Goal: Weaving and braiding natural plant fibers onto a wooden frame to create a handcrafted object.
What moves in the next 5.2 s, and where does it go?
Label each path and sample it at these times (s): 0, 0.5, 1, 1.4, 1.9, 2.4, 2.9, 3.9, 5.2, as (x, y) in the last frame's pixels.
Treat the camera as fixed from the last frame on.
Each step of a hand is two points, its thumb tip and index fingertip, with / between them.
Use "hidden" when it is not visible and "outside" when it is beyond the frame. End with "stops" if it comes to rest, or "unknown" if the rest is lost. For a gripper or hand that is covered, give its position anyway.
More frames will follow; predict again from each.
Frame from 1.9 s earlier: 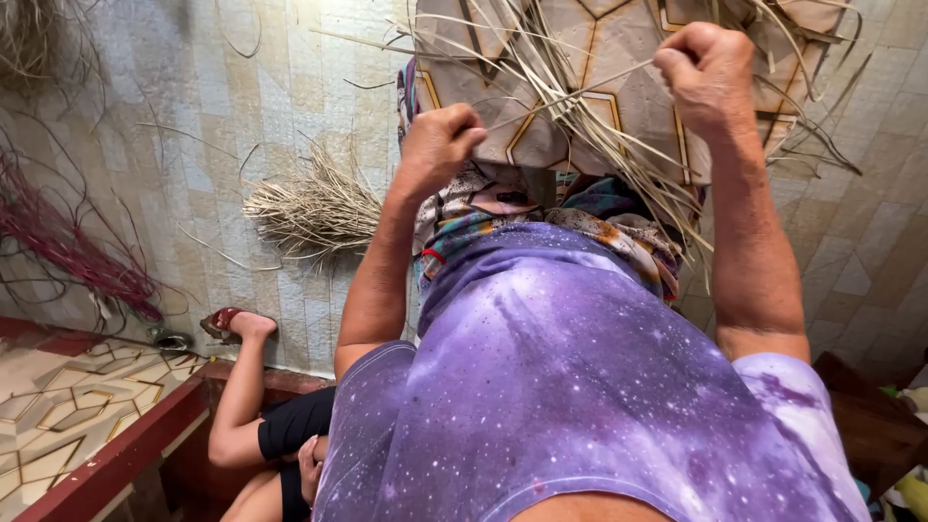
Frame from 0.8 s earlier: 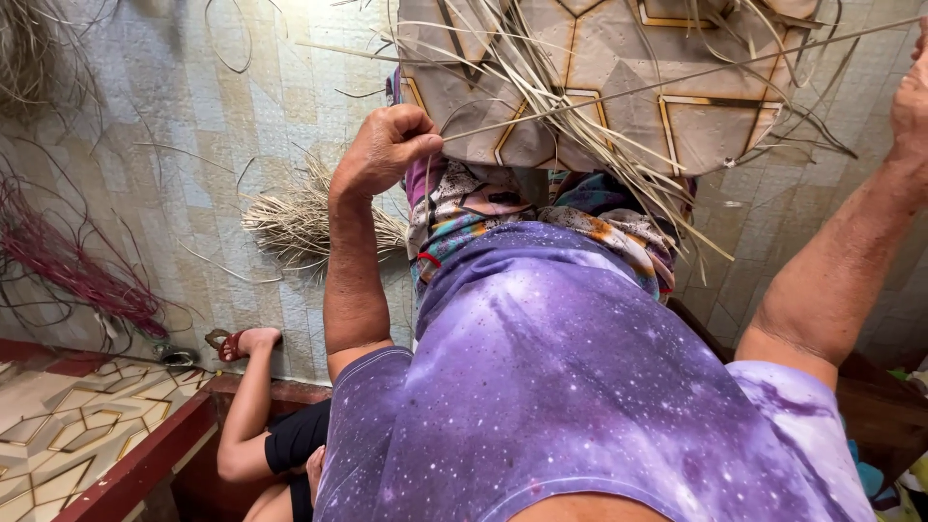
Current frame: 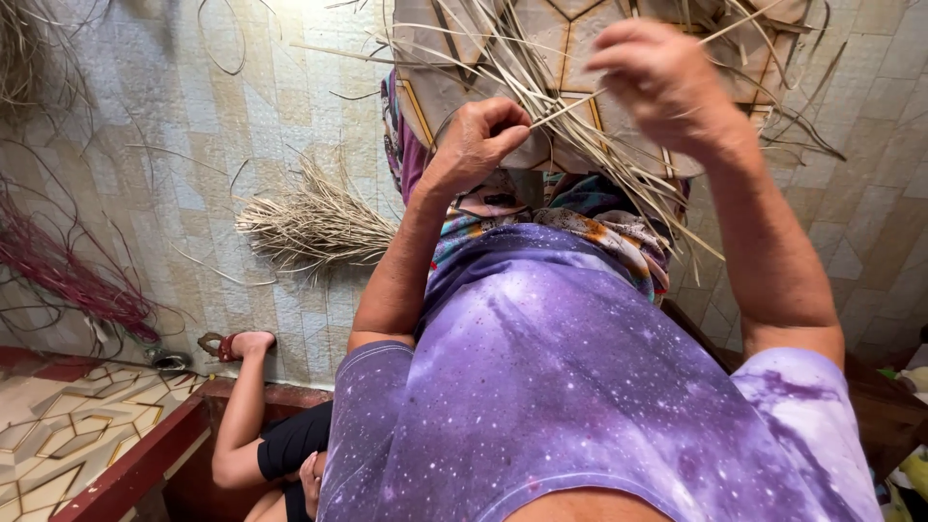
single pale fiber strand: (577, 101) (663, 88) (711, 104) (603, 102) (619, 87) (600, 78) (560, 114) (553, 105) (664, 60)
left hand: (526, 130)/(528, 137) (546, 117)/(550, 109) (481, 98)/(483, 108) (376, 79)/(385, 85) (563, 122)/(573, 100) (469, 148)/(468, 156) (477, 136)/(476, 146) (530, 120)/(518, 119) (536, 118)/(530, 120)
right hand: (599, 74)/(586, 68) (557, 108)/(564, 114) (593, 141)/(600, 142) (749, 136)/(752, 140) (690, 43)/(712, 37) (841, 3)/(847, 26) (559, 118)/(561, 115) (561, 97)/(562, 98) (564, 89)/(564, 92)

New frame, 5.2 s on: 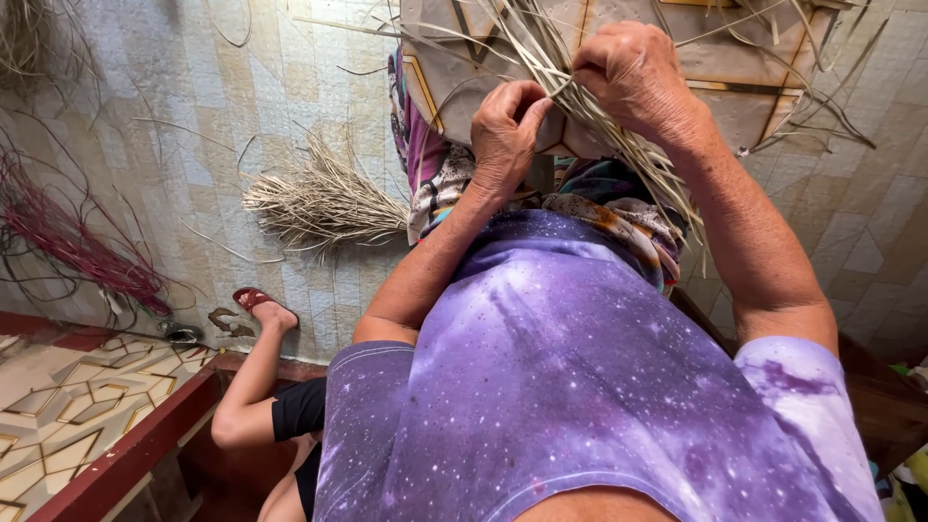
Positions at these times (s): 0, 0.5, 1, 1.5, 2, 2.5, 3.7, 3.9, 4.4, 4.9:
single pale fiber strand: (689, 39) (694, 40) (555, 80) (645, 64) (660, 47) (641, 39) (640, 56) (637, 55) (651, 32) hidden
left hand: (548, 100)/(542, 103) (554, 97)/(552, 85) (539, 96)/(541, 96) (548, 106)/(552, 103) (548, 106)/(555, 102) (552, 103)/(556, 103) (555, 100)/(553, 105) (553, 98)/(553, 104) (549, 96)/(551, 98) (557, 90)/(549, 94)
right hand: (580, 70)/(580, 73) (582, 67)/(583, 68) (616, 44)/(623, 54) (596, 133)/(604, 109) (565, 98)/(555, 88) (557, 101)/(557, 101) (575, 114)/(574, 117) (575, 125)/(572, 125) (573, 95)/(547, 89) (559, 86)/(558, 85)

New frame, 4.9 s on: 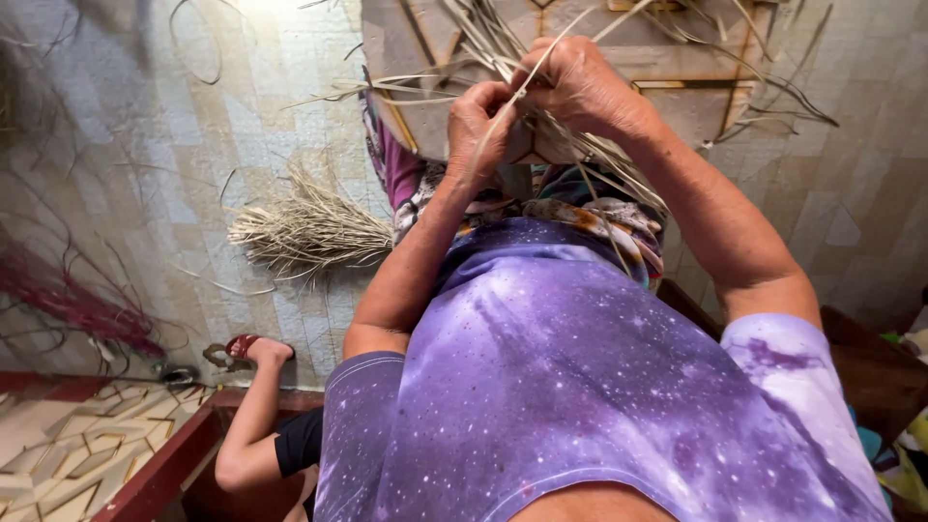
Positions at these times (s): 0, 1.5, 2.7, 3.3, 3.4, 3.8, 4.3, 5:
right hand: (523, 95)/(522, 94) (531, 96)/(533, 103) (541, 120)/(530, 124) (516, 80)/(508, 74) (526, 80)/(521, 81) (529, 81)/(528, 84) (530, 80)/(515, 81) (525, 102)/(532, 108)

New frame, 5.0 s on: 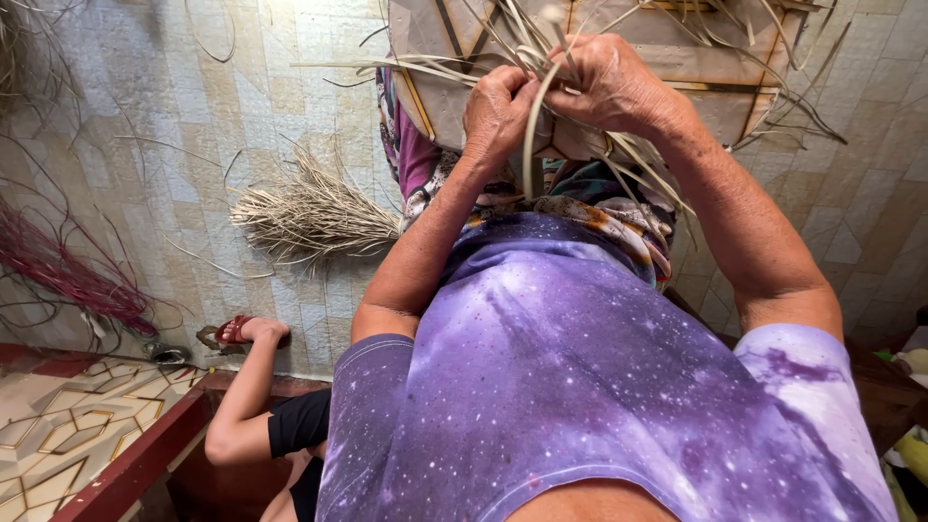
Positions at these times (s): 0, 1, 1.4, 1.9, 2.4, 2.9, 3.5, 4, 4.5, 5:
right hand: (547, 92)/(554, 98) (561, 103)/(566, 114) (554, 90)/(548, 101) (535, 74)/(535, 66) (550, 74)/(537, 76) (539, 70)/(542, 71) (559, 90)/(556, 84) (566, 111)/(563, 114) (552, 79)/(544, 86) (559, 71)/(559, 64)

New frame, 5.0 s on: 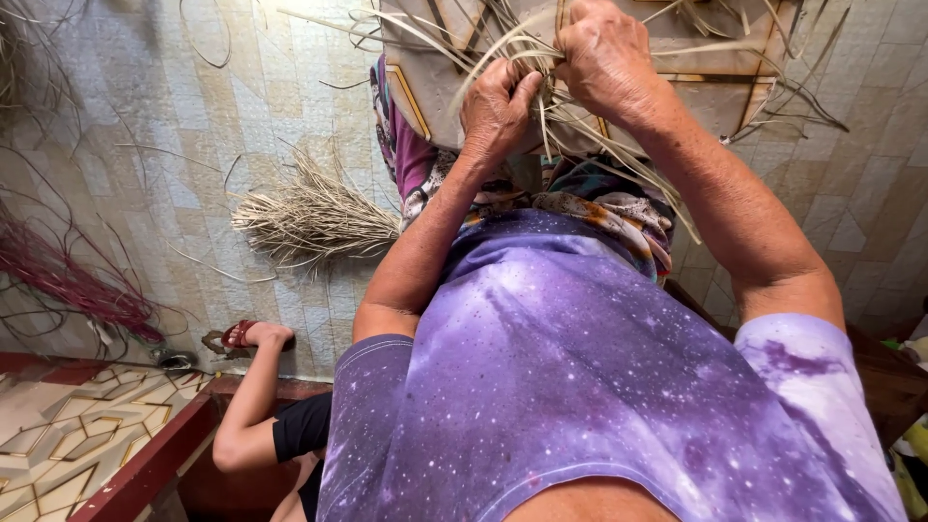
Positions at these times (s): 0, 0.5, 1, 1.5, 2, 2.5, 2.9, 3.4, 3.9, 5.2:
bundle of long pale fiber strips: (547, 87) (538, 92) (531, 97) (538, 101) (538, 106) (529, 99) (527, 94) stops
left hand: (535, 77)/(533, 89) (539, 76)/(526, 92) (543, 75)/(530, 83) (537, 77)/(520, 93) (541, 78)/(539, 83) outside outside outside (471, 79)/(466, 92) (502, 95)/(500, 91)
right hand: (554, 67)/(553, 61) (531, 89)/(551, 109) (570, 261)/(478, 220) (562, 120)/(684, 29) (541, 135)/(547, 116) (519, 143)/(538, 104) (694, 69)/(675, 46) unknown

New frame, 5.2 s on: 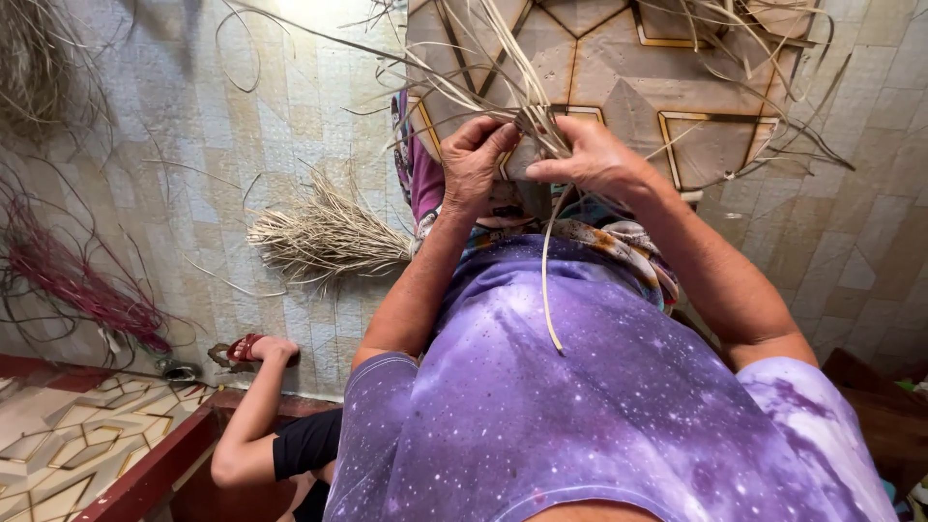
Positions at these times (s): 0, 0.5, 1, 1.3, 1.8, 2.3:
left hand: (514, 129)/(511, 125) (551, 81)/(506, 25) outside (520, 124)/(525, 110) (533, 104)/(520, 116) (543, 113)/(523, 133)
right hand: (528, 170)/(526, 142) (558, 159)/(558, 153) (561, 145)/(572, 148) (560, 149)/(572, 148) (568, 155)/(567, 151) (651, 227)/(648, 219)

